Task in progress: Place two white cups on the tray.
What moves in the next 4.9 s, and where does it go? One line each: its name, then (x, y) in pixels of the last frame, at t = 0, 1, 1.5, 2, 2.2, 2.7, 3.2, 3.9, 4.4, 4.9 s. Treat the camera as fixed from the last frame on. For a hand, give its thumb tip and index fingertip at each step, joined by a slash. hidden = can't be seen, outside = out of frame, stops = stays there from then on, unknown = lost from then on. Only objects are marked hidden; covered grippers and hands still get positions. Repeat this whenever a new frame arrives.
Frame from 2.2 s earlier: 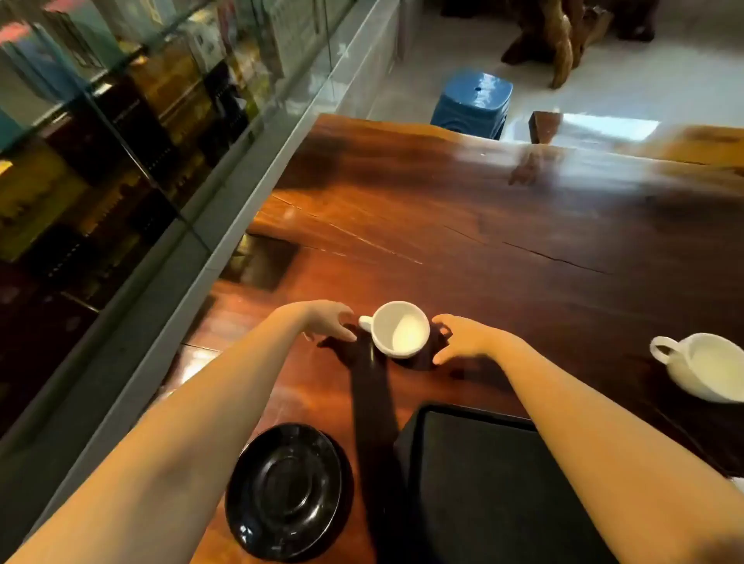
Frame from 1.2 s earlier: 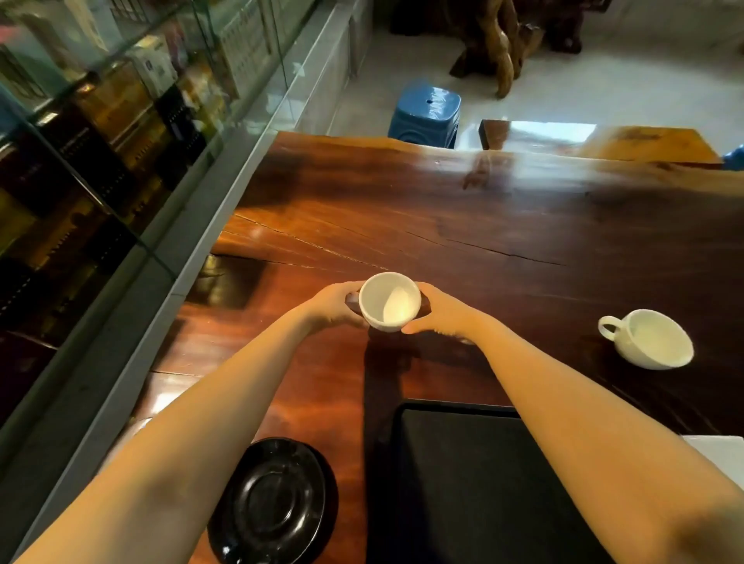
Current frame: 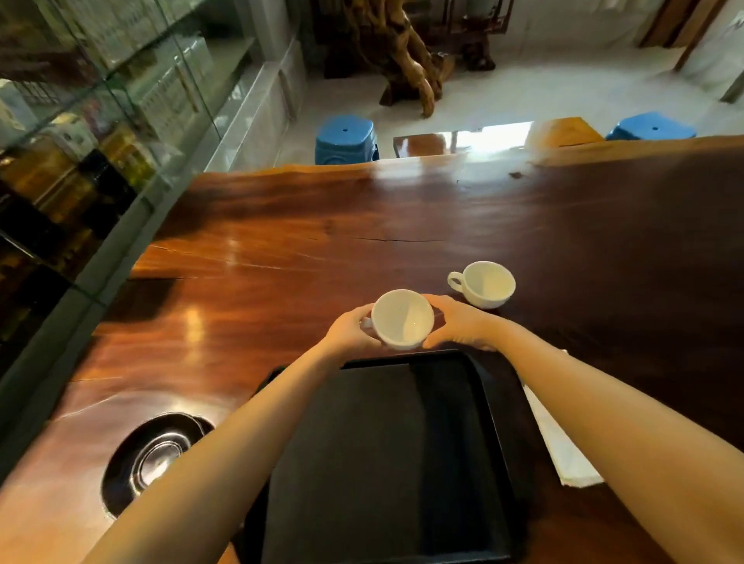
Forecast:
small white cup: (402, 320) (440, 381) stops
large white cup: (487, 284) (487, 284) (487, 284) (487, 284) (487, 284) (482, 284) (439, 281) (327, 371) (315, 392) (313, 391)
left hand: (400, 347)/(387, 309) (424, 419)/(417, 373) (413, 342)/(410, 332) (447, 299)/(443, 293) (449, 297)/(443, 288) (453, 294)/(451, 278) (425, 295)/(410, 285) (315, 405)/(301, 395) (297, 429)/(289, 415) (260, 426)/(262, 412)
right hand: (419, 348)/(404, 303) (471, 391)/(450, 356) (510, 345)/(492, 330) (534, 316)/(520, 301) (516, 313)/(514, 292) (490, 307)/(494, 279) (453, 306)/(447, 270) (358, 389)/(338, 352) (346, 412)/(323, 371) (358, 392)/(342, 364)

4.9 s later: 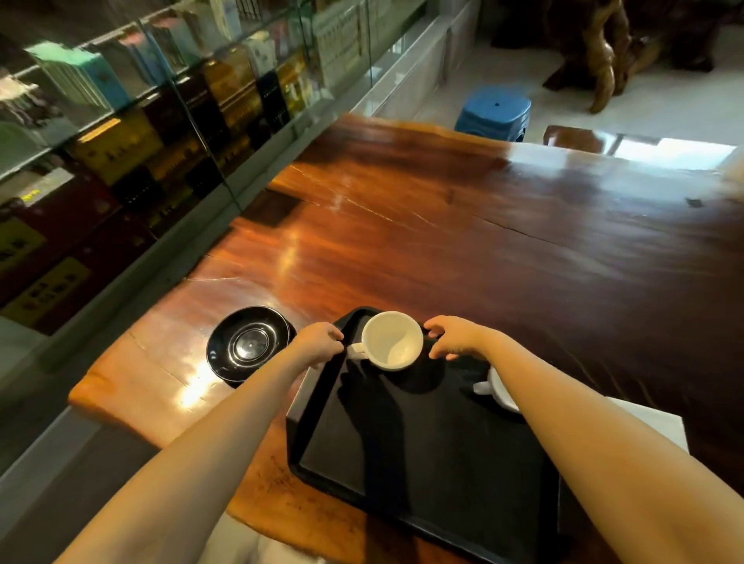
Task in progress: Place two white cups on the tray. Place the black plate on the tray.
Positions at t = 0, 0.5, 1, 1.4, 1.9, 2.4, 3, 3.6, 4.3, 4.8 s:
black plate: (249, 343) (249, 343) (249, 343) (260, 347) (260, 339) (329, 294) (495, 418) (484, 484) (476, 463) (478, 458)
left hand: (338, 345)/(342, 336) (281, 332)/(282, 334) (181, 331)/(187, 329) (209, 345)/(215, 332) (213, 349)/(223, 330) (274, 297)/(297, 282) (439, 401)/(460, 379) (441, 476)/(448, 440) (434, 453)/(444, 420) (444, 424)/(447, 403)
right hand: (432, 355)/(424, 326) (398, 317)/(399, 306) (292, 321)/(298, 310) (282, 338)/(285, 320) (288, 325)/(286, 304) (360, 294)/(360, 273) (558, 452)/(550, 397) (547, 508)/(535, 455) (527, 486)/(531, 438) (528, 470)/(534, 432)

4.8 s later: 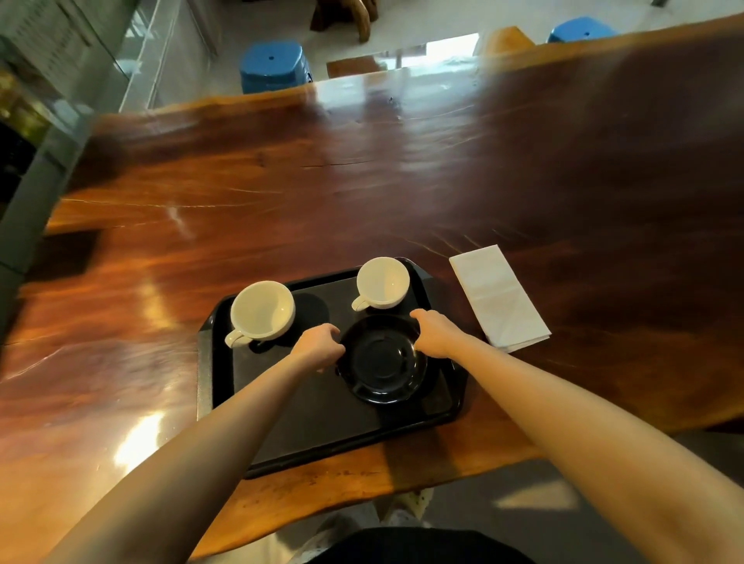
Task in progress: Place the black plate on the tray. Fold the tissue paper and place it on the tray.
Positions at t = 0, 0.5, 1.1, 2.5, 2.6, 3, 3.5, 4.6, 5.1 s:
white tissue paper: (499, 298) (499, 298) (499, 298) (508, 295) (508, 295) (512, 297) (511, 298) (517, 303) (516, 302)
left hand: (341, 350)/(339, 334) (370, 284)/(367, 294) (462, 281)/(457, 289) (499, 336)/(488, 325) (500, 334)/(490, 326) (505, 333)/(498, 329) (505, 335)/(499, 334) (517, 338)/(500, 331) (515, 339)/(495, 333)
right hand: (416, 342)/(411, 313) (445, 306)/(440, 294) (509, 288)/(502, 278) (548, 327)/(551, 325) (549, 324)/(551, 326) (558, 323)/(558, 325) (553, 324)/(557, 324) (503, 314)/(484, 289) (498, 308)/(474, 286)

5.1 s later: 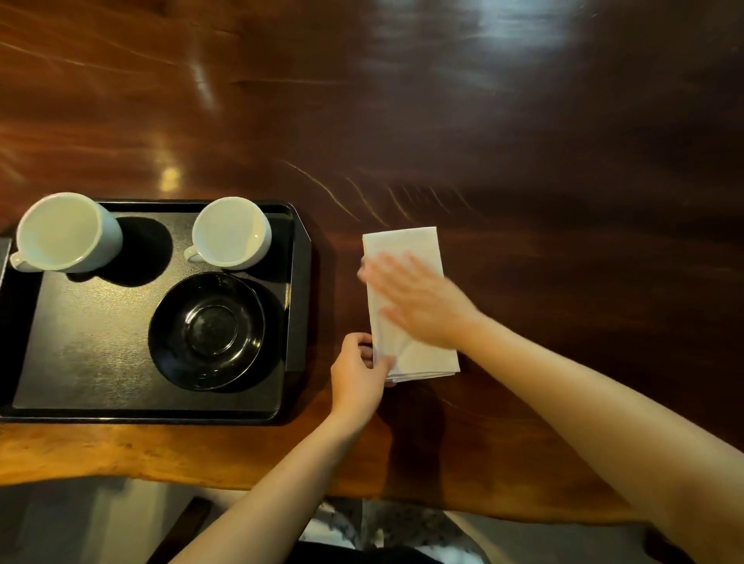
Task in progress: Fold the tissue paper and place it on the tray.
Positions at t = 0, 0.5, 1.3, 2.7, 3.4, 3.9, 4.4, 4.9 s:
white tissue paper: (408, 305) (405, 300) (405, 267) (395, 256) (410, 256) (413, 255) (412, 249) (439, 226)
left hand: (389, 350)/(373, 333) (384, 348)/(364, 331) (388, 286)/(390, 273) (396, 220)/(393, 189) (397, 250)/(400, 215) (413, 259)/(409, 221) (421, 265)/(406, 218) (419, 231)/(421, 239)
right hand: (384, 305)/(370, 266) (403, 307)/(392, 259) (425, 279)/(418, 268) (396, 249)/(405, 206) (414, 288)/(426, 224) (415, 291)/(425, 225) (432, 278)/(430, 280) (468, 199)/(462, 208)

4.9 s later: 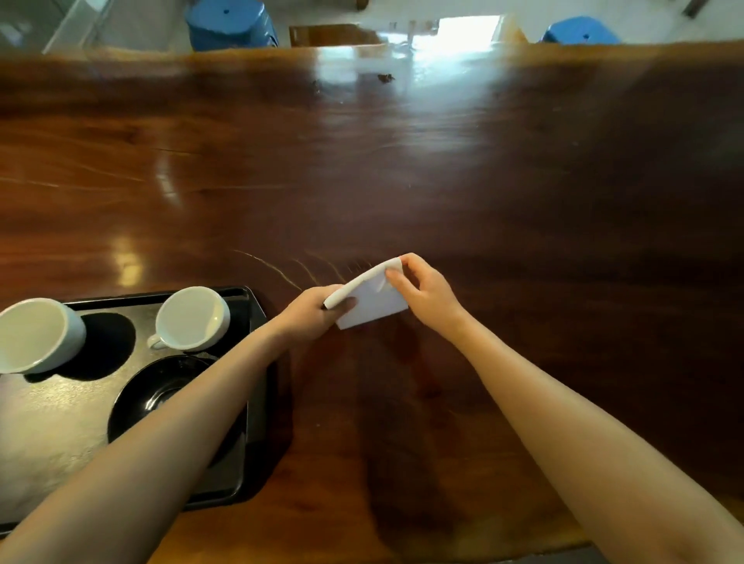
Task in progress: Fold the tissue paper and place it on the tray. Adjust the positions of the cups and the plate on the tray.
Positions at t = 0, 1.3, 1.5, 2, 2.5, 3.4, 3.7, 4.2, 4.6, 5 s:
small white cup: (192, 319) (192, 319) (192, 319) (192, 319) (192, 319) (192, 319) (192, 319) (196, 318) (165, 324) (160, 323)
black plate: (163, 401) (163, 401) (163, 401) (163, 401) (163, 401) (162, 417) (158, 420) stops
white tissue paper: (370, 294) outside outside (19, 447) (23, 438) (7, 436) stops
left hand: (355, 300)/(358, 306) outside outside outside outside (114, 445)/(126, 415) (105, 451)/(114, 417) (134, 370)/(137, 330) (120, 333)/(128, 317) (114, 333)/(122, 315)
right hand: (388, 271)/(386, 278) (36, 361)/(64, 362) (32, 408)/(60, 412) (64, 410)/(97, 403) (61, 443)/(93, 400) (206, 419)/(229, 386) (206, 426)/(224, 392) (206, 355)/(229, 306) (164, 360)/(201, 315) (156, 357)/(192, 314)

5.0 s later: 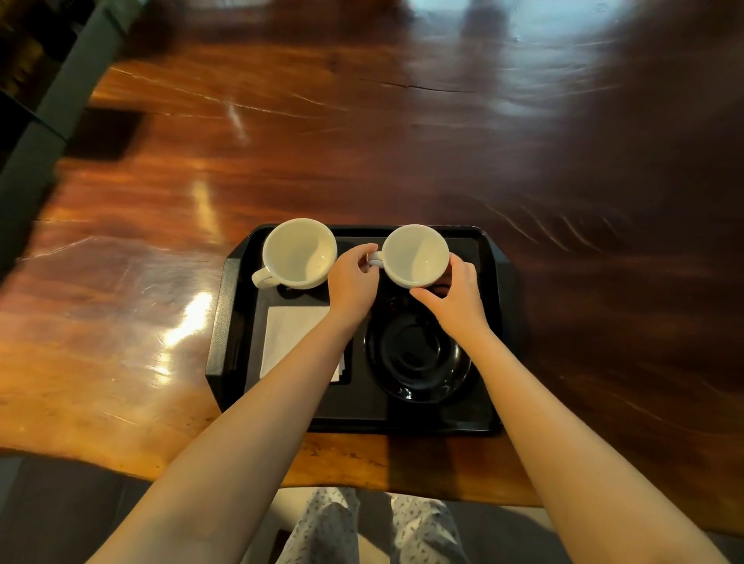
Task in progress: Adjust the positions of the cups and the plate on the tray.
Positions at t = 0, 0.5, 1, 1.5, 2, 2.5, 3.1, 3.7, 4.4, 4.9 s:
white tissue paper: (295, 337) (295, 337) (295, 337) (295, 337) (295, 337) (295, 337) (295, 337) (294, 343) (297, 352) (298, 353)
left hand: (376, 260)/(373, 245) (368, 325)/(371, 304) (354, 327)/(362, 310) (361, 276)/(365, 244) (350, 325)/(359, 300) (274, 300)/(273, 274) (265, 265)/(281, 238) (275, 347)/(267, 302) (272, 360)/(266, 319) (326, 391)/(329, 361)
right hand: (412, 289)/(439, 251) (469, 320)/(463, 309) (463, 325)/(454, 314) (428, 293)/(444, 252) (465, 316)/(458, 310) (432, 306)/(430, 289) (301, 290)/(329, 250) (307, 348)/(331, 297) (312, 363)/(331, 314) (413, 351)/(438, 321)

